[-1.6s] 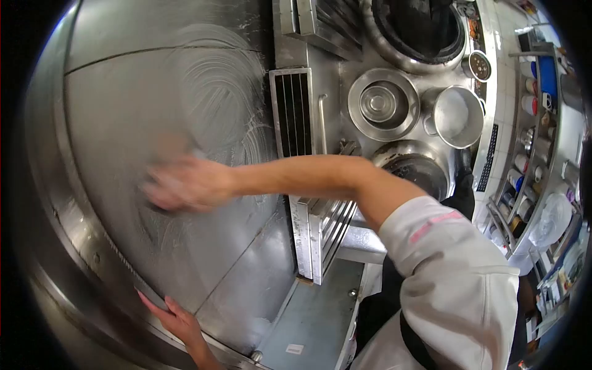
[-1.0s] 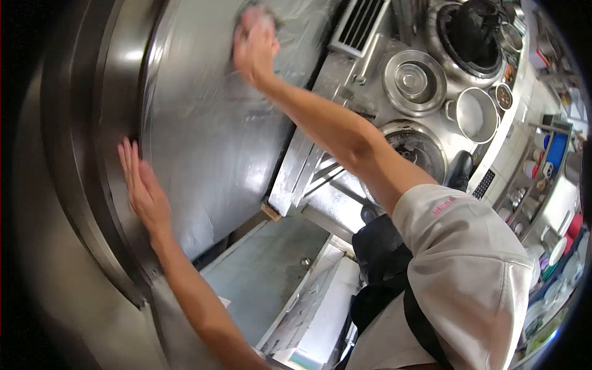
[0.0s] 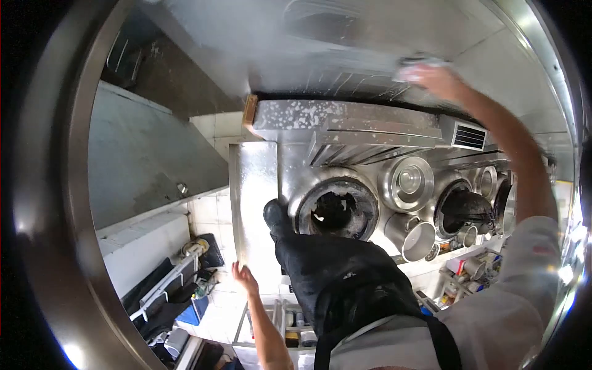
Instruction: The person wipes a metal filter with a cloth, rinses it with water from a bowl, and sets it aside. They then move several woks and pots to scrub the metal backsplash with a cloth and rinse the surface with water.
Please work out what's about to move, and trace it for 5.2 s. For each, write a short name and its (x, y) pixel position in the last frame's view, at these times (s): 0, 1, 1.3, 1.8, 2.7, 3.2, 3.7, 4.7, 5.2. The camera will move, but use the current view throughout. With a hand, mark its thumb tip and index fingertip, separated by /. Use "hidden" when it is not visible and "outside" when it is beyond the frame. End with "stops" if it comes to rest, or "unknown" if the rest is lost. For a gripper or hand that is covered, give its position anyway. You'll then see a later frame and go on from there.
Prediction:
dark gray scouring cloth: (418, 68) (352, 59) (325, 46) (258, 23) (311, 81) (273, 82) (306, 83) (372, 90) (285, 78)
left hand: (243, 264)/(237, 259) (254, 239)/(247, 229) (266, 234)/(261, 227) (293, 210)/(286, 201) (233, 227)/(225, 221) (246, 220)/(239, 212) (253, 229)/(249, 224) (242, 239)/(237, 233) (247, 229)/(241, 222)
right hand: (406, 78)/(386, 71) (351, 56)/(332, 50) (350, 24)/(328, 9) (318, 33)/(301, 23) (300, 77)/(287, 76) (245, 75)/(232, 76) (320, 68)/(311, 60) (350, 93)/(338, 85) (268, 84)/(252, 78)

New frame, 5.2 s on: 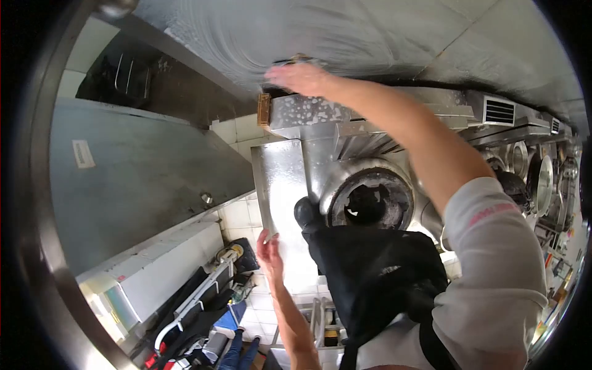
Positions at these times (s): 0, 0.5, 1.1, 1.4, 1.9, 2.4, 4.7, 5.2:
dark gray scouring cloth: (291, 68) (350, 29) outside (289, 17) outside (427, 54) hidden hidden
small steel bowl: (441, 165) (441, 165) (441, 165) (441, 165) (441, 165) (441, 165) (441, 165) (455, 181)
left hand: (274, 239)/(267, 232) (288, 212)/(278, 198) (321, 213)/(315, 201) (339, 194)/(330, 177) unknown
right hand: (274, 78)/(255, 74) (336, 31)/(323, 13) outside (299, 19)/(272, 12) unknown

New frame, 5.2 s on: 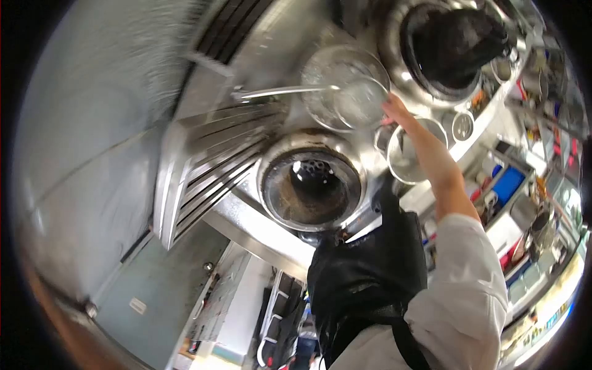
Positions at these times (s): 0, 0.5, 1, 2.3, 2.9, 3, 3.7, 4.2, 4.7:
small steel bowl: (361, 103) (288, 213) (68, 191) (386, 136) (346, 86) (346, 92) (199, 156) hidden hidden
right hand: (382, 104)/(382, 95) (299, 260)/(273, 222) (81, 290)/(82, 282) (384, 148)/(388, 114) (360, 91)/(352, 74) (361, 97)/(361, 81) (171, 248)/(143, 197) unknown

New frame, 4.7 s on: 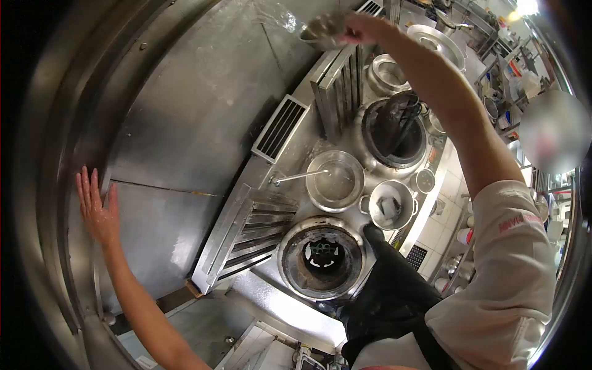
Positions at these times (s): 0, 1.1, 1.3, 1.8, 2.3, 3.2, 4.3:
small steel bowl: (325, 32) (335, 182) stops
green scouring pad: hidden (388, 218) (394, 203) (308, 222) (179, 240) (132, 262) (147, 196)
left hand: (108, 184)/(92, 168) (323, 305)/(313, 300) (298, 304)/(287, 296) (96, 256)/(84, 237) (100, 252)/(92, 234) (101, 273)/(91, 256) (102, 273)/(91, 256)
right hand: (344, 39)/(344, 43) (383, 219)/(385, 215) (393, 207)/(391, 206) (148, 145)/(153, 123) (176, 224)/(181, 218) (125, 262)/(138, 252) (144, 209)/(149, 193)

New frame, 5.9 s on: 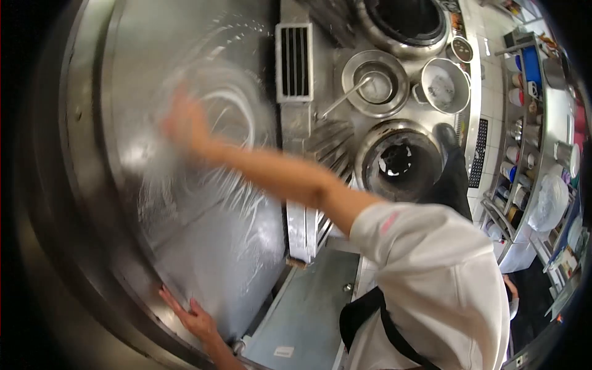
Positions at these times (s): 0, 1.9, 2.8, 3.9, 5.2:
small steel bowl: (375, 88) (375, 88) (375, 88) (223, 118) (214, 28)
green scouring pad: (178, 113) hidden hidden (440, 84) (440, 84)

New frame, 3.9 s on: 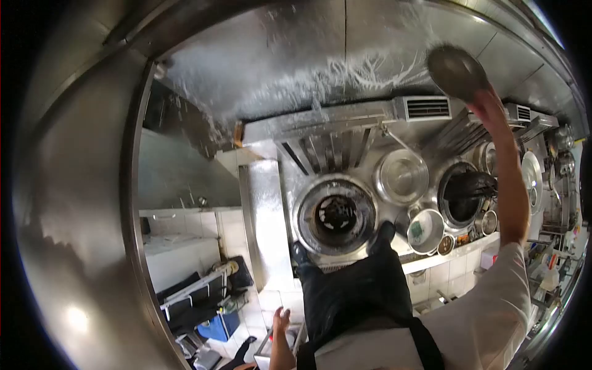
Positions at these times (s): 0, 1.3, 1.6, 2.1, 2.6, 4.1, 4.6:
small steel bowl: (457, 73) (460, 65) (438, 191) (388, 181) (402, 188) (407, 104) (401, 177)
left hand: (287, 309)/(281, 304) (283, 280)/(279, 275) (297, 287)/(292, 282) (302, 322)/(299, 323) (300, 288)/(300, 285) (276, 296)/(276, 294) (272, 277)/(269, 273)
right hand: (477, 90)/(474, 80) (491, 102)/(490, 105) (456, 181)/(458, 169) (410, 182)/(412, 172) (438, 177)/(436, 163) (406, 116)/(406, 107) (411, 204)/(411, 204)

